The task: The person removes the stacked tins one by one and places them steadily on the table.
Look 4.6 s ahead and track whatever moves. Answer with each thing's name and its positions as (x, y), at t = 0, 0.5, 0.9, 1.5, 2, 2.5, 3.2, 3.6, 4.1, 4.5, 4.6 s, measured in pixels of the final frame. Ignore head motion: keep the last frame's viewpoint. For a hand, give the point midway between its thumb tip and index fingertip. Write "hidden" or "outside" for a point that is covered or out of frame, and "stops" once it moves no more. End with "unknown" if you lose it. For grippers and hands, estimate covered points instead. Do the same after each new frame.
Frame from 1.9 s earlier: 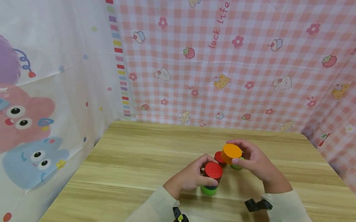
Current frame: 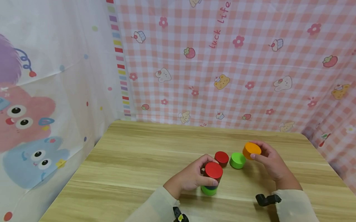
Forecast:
orange round tin: (251, 151) (254, 153) (256, 154) (256, 156) (256, 158) stops
right hand: (245, 147) (248, 149) (249, 149) (249, 150) (248, 152) (248, 155) (249, 156) (251, 152) (256, 138) (247, 135) (245, 135)

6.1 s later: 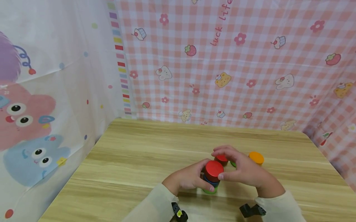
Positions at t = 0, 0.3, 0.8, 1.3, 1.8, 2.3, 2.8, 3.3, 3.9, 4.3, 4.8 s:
red round tin: (214, 170) (214, 170) (214, 170) (218, 166) (222, 162) (230, 157) (237, 153) (244, 151) (253, 148) (258, 148) (263, 150)
right hand: (213, 162) (211, 166) (210, 168) (214, 163) (219, 159) (224, 153) (231, 149) (238, 147) (247, 144) (252, 144) (257, 145)

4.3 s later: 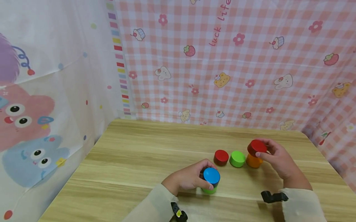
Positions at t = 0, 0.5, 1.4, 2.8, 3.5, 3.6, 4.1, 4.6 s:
red round tin: (257, 148) (262, 150) (273, 153) (274, 158) (272, 161) stops
right hand: (251, 144) (256, 145) (265, 149) (267, 153) (266, 155) (266, 155) (268, 152) (264, 142)

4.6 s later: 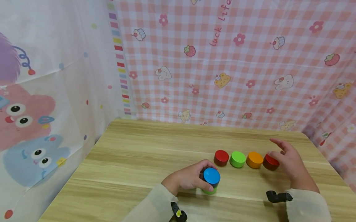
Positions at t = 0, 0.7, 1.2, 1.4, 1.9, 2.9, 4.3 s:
blue round tin: (211, 178) (211, 178) (211, 178) (211, 178) (211, 178) (211, 178) (218, 170)
left hand: (213, 175) (210, 177) (209, 179) stops
right hand: (264, 142) (243, 142) (231, 147) (226, 151) (216, 159) (209, 173) (215, 166)

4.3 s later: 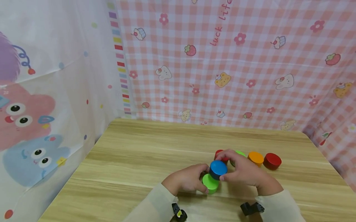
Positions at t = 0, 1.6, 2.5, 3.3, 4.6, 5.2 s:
blue round tin: (218, 170) (249, 151) (264, 151) (278, 151) (290, 163) (290, 163)
right hand: (215, 166) (245, 148) (258, 147) (273, 146) (286, 159) (285, 161)

